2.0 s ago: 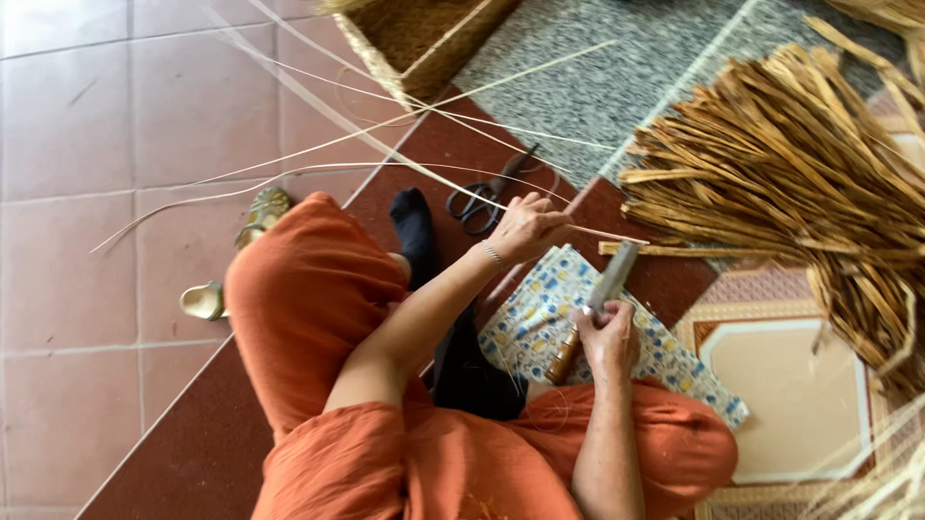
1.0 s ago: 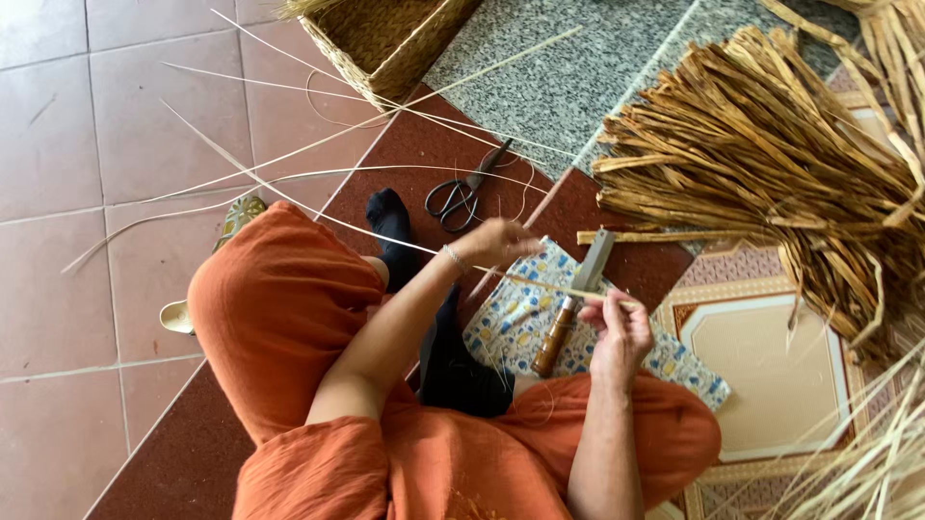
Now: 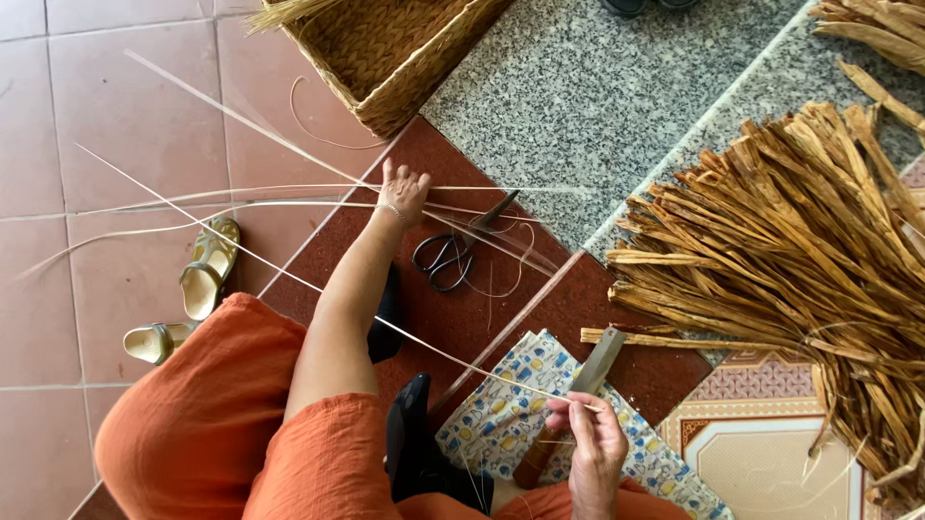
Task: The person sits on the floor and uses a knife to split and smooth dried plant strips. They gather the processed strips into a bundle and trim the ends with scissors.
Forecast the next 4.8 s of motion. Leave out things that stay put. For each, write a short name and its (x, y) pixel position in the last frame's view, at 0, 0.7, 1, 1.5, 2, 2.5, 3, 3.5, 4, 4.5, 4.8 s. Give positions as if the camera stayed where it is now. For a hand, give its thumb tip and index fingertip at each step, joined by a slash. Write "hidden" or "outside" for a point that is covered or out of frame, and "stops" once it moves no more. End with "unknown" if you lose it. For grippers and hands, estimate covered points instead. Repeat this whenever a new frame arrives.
single thin pale strip: (332, 296) (334, 347) (375, 307) hidden hidden hidden hidden (401, 489) (429, 463) (431, 456) (422, 438)
bundle of thin pale strips: (379, 189) (317, 136) (329, 254) (416, 386) (419, 395) (426, 414) (424, 436) (408, 421) (408, 421) (419, 384) (415, 360)
left hand: (417, 205)/(424, 181) (414, 156)/(389, 147) (458, 283)/(456, 257) (482, 395)/(480, 387) (478, 401)/(477, 389) (474, 408)/(481, 395) (479, 450)/(491, 443) (452, 480)/(444, 474) (511, 443)/(516, 412) (506, 420)/(508, 418) (494, 399)/(495, 399)
right hand: (578, 405)/(570, 397) (591, 418)/(587, 410) (610, 445)/(606, 431) (651, 488)/(649, 475) outside/(641, 497) (634, 494)/(639, 478) outside outside (637, 516)/(631, 508) (618, 515)/(619, 500) (608, 490)/(605, 478)

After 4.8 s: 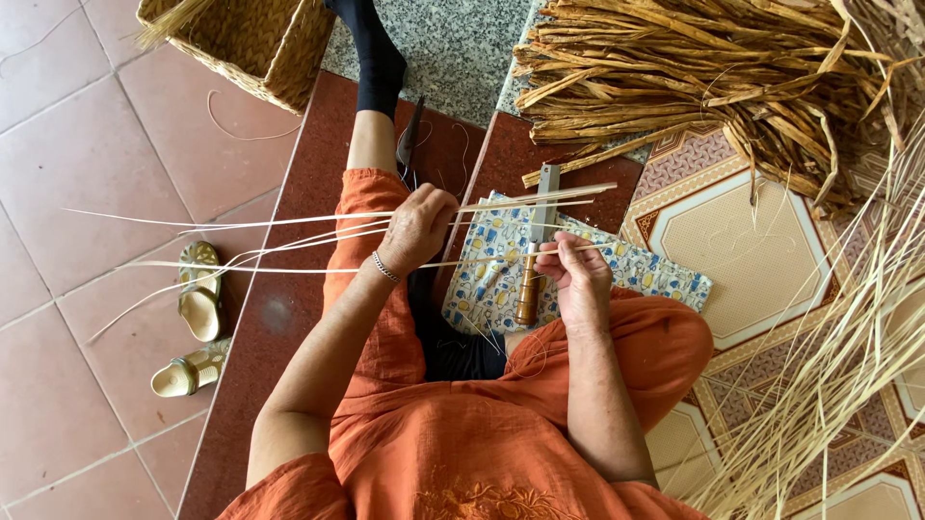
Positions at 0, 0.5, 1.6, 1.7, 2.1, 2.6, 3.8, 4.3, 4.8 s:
wooden-handled knife: (538, 244) (538, 244) (540, 240) (541, 238) (551, 255) (728, 256) (478, 346) stops
single thin pale strip: (412, 267) (408, 231) (368, 265) (361, 264) (338, 268) (287, 284) (275, 302) stops
bundle of thin pale strips: (387, 221) (348, 207) stops
left hand: (450, 206)/(452, 207) (446, 230)/(449, 228) (477, 235)/(478, 232) (462, 223)/(464, 223) (440, 236)/(439, 229) (441, 254)/(442, 247) (445, 300)/(448, 294) (449, 306)/(451, 302) (450, 310)/(445, 308)
right hand: (566, 243)/(561, 236) (598, 239)/(592, 238) (533, 245)/(536, 237) (520, 244)/(544, 237) (542, 237)/(568, 214) (702, 281)/(727, 264) (511, 342)/(458, 290) (518, 342)/(460, 299) (513, 339)/(458, 301)

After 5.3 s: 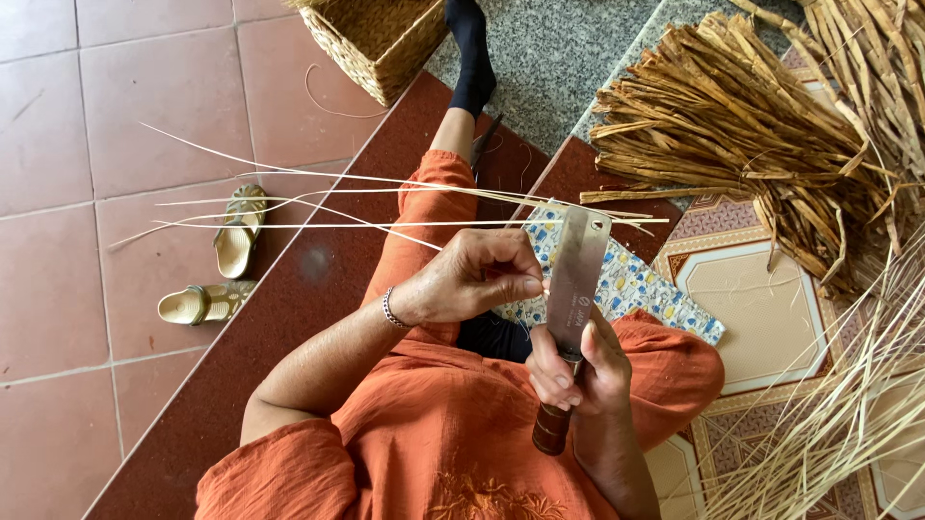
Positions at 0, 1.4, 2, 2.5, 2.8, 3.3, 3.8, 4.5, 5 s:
wooden-handled knife: (568, 325) (580, 318) (582, 322) (578, 323) (573, 320) (570, 315) (587, 316) (586, 327) hidden
single thin pale strip: (390, 231) (397, 241) (390, 264) (390, 256) (389, 260) (392, 267) (405, 260) (408, 274) (412, 333)
left hand: (538, 291)/(530, 287) (548, 280)/(530, 283) (552, 297)/(542, 293) (545, 294)/(523, 288) (545, 294)/(521, 288) (544, 290)/(525, 286) (537, 289)/(533, 284) (546, 305)/(541, 301) (558, 393)/(548, 375)
right hand: (595, 322)/(546, 289) (607, 317)/(552, 276) (609, 324)/(560, 285) (608, 316)/(549, 287) (602, 313)/(546, 289) (599, 311)/(549, 291) (612, 317)/(555, 287) (614, 327)/(566, 314) (689, 401)/(614, 388)

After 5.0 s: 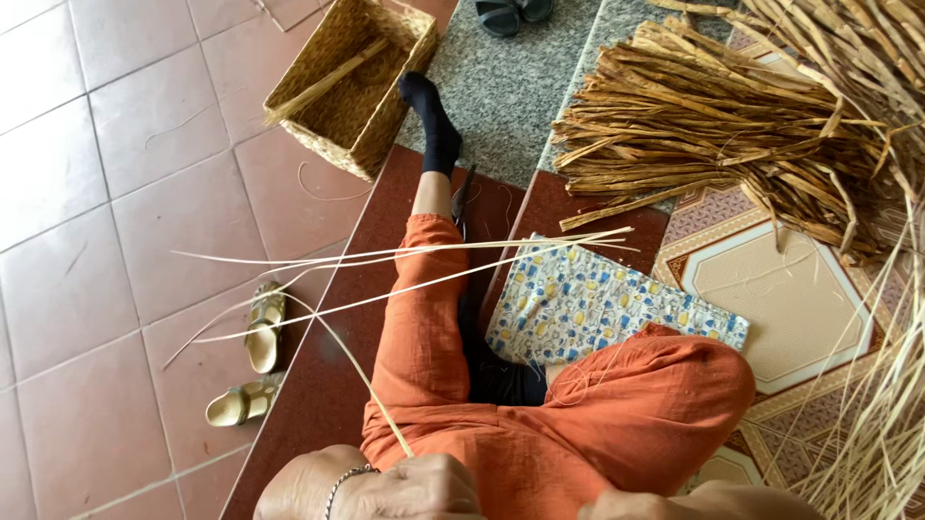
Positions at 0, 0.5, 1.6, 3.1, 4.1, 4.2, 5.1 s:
wooden-handled knife: hidden hidden (685, 277) (526, 295) (553, 261) (548, 265) (513, 278)
single thin pale strip: (361, 376) (376, 363) (457, 338) (420, 293) (452, 280) (452, 279) (479, 250)
left hand: (515, 410)/(504, 393) (507, 459)/(494, 433) (451, 347)/(445, 340) (424, 301)/(419, 293) (446, 285)/(417, 294) (445, 283)/(417, 296) (471, 257)/(447, 268)
right hand: (660, 395)/(585, 393) (719, 417)/(634, 415) (712, 277)/(654, 267) (543, 288)/(490, 276) (561, 237)/(524, 235) (559, 240)/(518, 235) (526, 266)/(490, 255)

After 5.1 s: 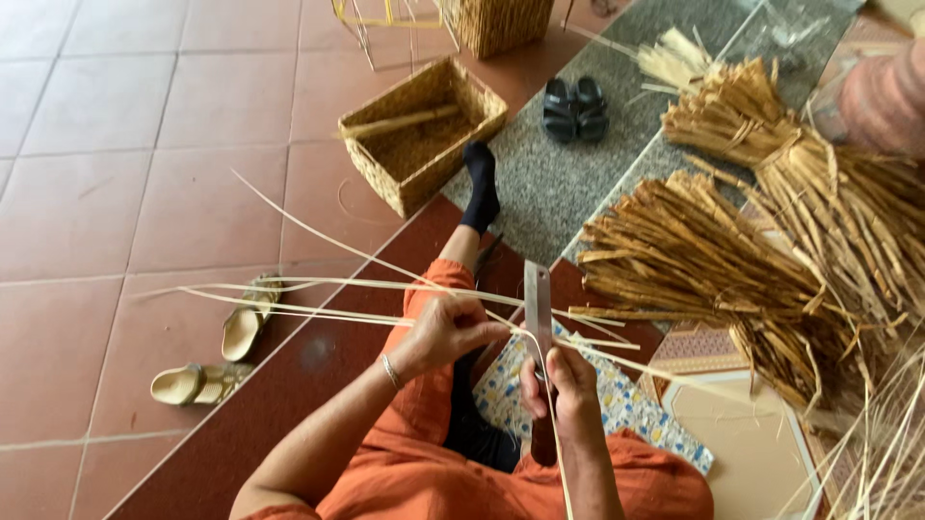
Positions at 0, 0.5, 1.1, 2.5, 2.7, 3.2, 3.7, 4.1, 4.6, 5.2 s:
wooden-handled knife: (541, 361) (535, 378) (568, 374) (617, 388) (648, 391) (650, 393) (586, 361) (629, 382) (652, 388) (626, 395)
single thin pale strip: (513, 328) (506, 337) (474, 337) (632, 323) (634, 329) (633, 342) (639, 286) (525, 178) (435, 313) hidden
bundle of thin pale strips: (426, 296) (426, 296) (426, 296) (426, 296) (426, 296) (426, 296) (426, 296) (426, 296) (426, 296) (449, 288)
left hand: (505, 331)/(479, 334) (500, 338)/(485, 338) (467, 330)/(455, 328) (554, 329)/(541, 318) (546, 330)/(544, 329) (555, 340)/(546, 336) (550, 303)/(545, 300) (474, 209)/(474, 207) (434, 321)/(431, 316) (478, 307)/(485, 289)
right hand: (556, 354)/(525, 335) (559, 340)/(523, 331) (581, 334)/(555, 325) (595, 347)/(555, 339) (625, 358)/(578, 331) (608, 367)/(567, 343) (560, 335)/(529, 354) (614, 399)/(588, 409) (682, 396)/(657, 392) (637, 394)/(630, 397)

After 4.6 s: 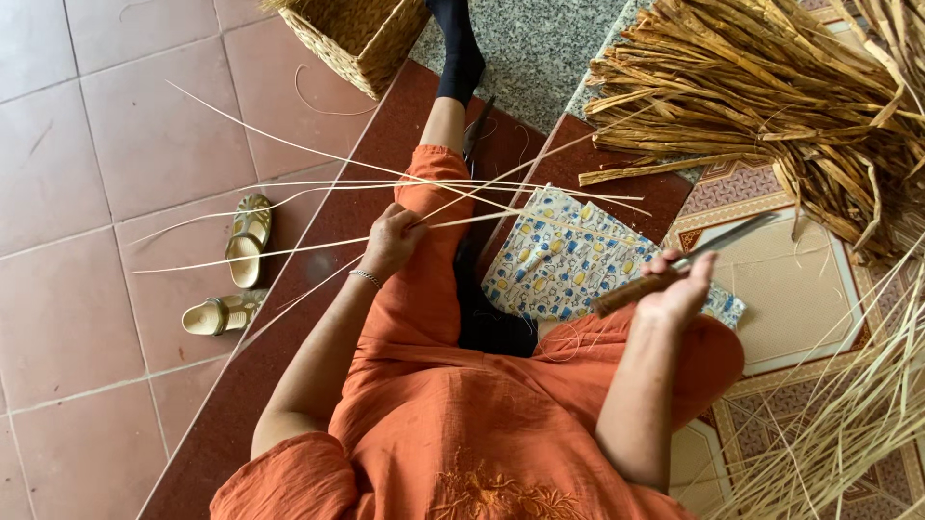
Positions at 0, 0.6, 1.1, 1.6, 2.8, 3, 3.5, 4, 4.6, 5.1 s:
wooden-handled knife: (682, 264) (652, 273) (638, 270) (613, 273) (632, 276) stops
bundle of thin pale strips: (405, 188) (433, 186) (437, 184) (432, 180) (437, 191) (437, 194) (455, 217) (467, 241) (464, 218) (461, 245)
left hand: (427, 226)/(422, 221) (473, 200)/(477, 177) (479, 185)/(478, 175) (482, 177)/(484, 170) (474, 200)/(473, 199) (470, 194)/(466, 196) (477, 228)/(470, 231) (457, 245)/(452, 249) (463, 229)/(458, 229) (466, 255)/(466, 257)
right hand: (720, 257)/(691, 257) (667, 260)/(659, 263) (639, 260)/(656, 266) (619, 254)/(639, 255) (533, 242)/(520, 239) (541, 237)/(531, 224) (567, 234)/(556, 225) (672, 252)/(676, 224) (665, 262)/(658, 250) (699, 280)/(705, 250)

